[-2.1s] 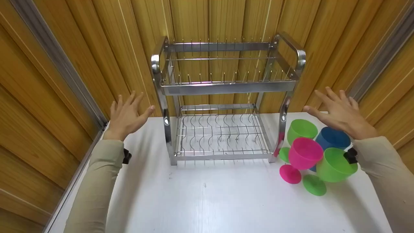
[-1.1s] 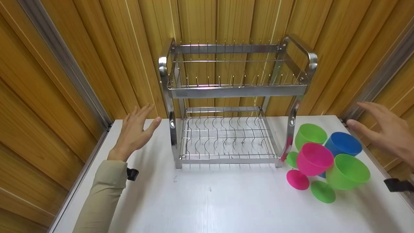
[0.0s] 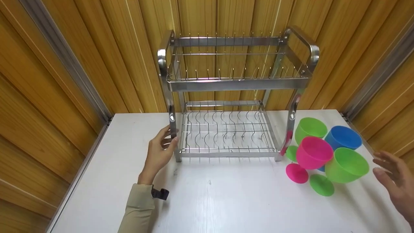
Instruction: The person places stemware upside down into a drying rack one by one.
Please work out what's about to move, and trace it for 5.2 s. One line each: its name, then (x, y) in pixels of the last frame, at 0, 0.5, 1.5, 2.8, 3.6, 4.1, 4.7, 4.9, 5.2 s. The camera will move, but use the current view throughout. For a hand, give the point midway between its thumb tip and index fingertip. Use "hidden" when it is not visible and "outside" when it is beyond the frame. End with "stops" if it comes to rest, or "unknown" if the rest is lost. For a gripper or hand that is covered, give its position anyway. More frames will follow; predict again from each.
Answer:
green plastic goblet: (342, 170) (342, 170) (342, 170) (348, 182) (286, 166) (260, 160) (248, 159) (244, 159) (239, 157)
left hand: (180, 133) (181, 135) (181, 135) (178, 133) (197, 137) (227, 157) (235, 162) (233, 161) (227, 159)
right hand: (380, 160) (359, 174) (335, 181) (338, 192) (300, 176) (281, 160) (269, 158) (265, 158) (260, 158)

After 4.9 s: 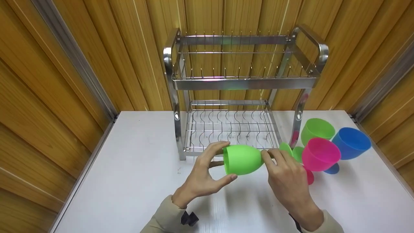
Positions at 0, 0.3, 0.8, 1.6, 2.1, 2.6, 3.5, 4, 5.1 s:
green plastic goblet: (248, 159) (243, 157) (239, 151) (240, 146) (243, 151) (245, 151) (215, 132) (203, 123) (196, 118)
left hand: (237, 161) (231, 159) (224, 153) (222, 150) (227, 154) (227, 154) (182, 132) stops
right hand: (270, 159) (264, 158) (259, 156) (261, 147) (271, 144) (272, 143) (229, 119) (206, 111) (198, 106)

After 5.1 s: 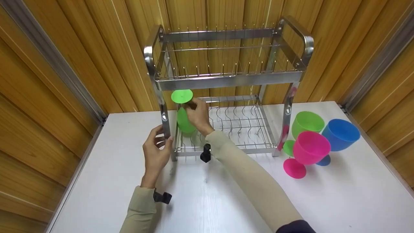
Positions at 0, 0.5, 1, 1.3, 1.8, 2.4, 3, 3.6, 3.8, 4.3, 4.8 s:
right hand: (186, 105) (187, 105) (199, 109) (210, 124) (253, 156) (295, 176) (321, 173) (307, 160) (304, 159) (301, 157) (304, 160)

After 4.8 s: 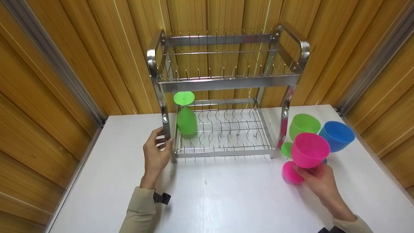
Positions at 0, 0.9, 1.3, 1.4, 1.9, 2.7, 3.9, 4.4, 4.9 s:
pink plastic goblet: (308, 155) (281, 152) (266, 149) (263, 149) (243, 153) (233, 155) (225, 143) (232, 148) (235, 150)
left hand: (173, 135) (174, 134) (203, 143) (210, 147) (224, 157) (225, 159) (214, 149) (219, 152) (221, 154)
right hand: (301, 161) (296, 154) (283, 148) (279, 147) (260, 150) (251, 152) (246, 148) (252, 144) (257, 143)

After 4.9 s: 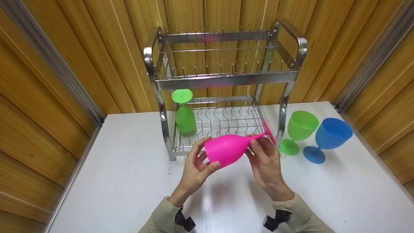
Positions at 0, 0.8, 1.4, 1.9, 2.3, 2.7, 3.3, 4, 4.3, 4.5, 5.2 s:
pink plastic goblet: (233, 148) (223, 135) (213, 120) (208, 112) (207, 113) stops
left hand: (219, 152) (194, 138) (169, 130) (171, 134) stops
right hand: (255, 140) (240, 124) (221, 107) (213, 100) (212, 101) (210, 103) (210, 104) (215, 112) (219, 123) (226, 131) (261, 153)

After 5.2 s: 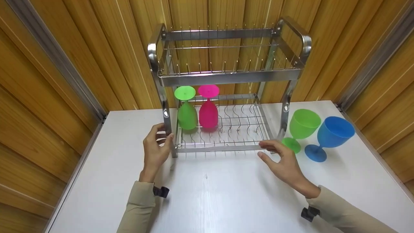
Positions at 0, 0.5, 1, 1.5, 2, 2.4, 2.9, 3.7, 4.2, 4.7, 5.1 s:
blue plastic goblet: (332, 135) (332, 135) (332, 135) (332, 135) (332, 135) (332, 133) (343, 131) (345, 129) (308, 135) (278, 140) (261, 142)
left hand: (174, 131) (174, 132) (174, 131) (174, 131) (174, 131) (174, 131) (174, 131) (174, 130) (193, 135) (220, 144) (230, 147)
right hand: (263, 151) (287, 153) (313, 157) (329, 153) (329, 146) (329, 144) (339, 141) (345, 138) (323, 142) (299, 139) (281, 140)

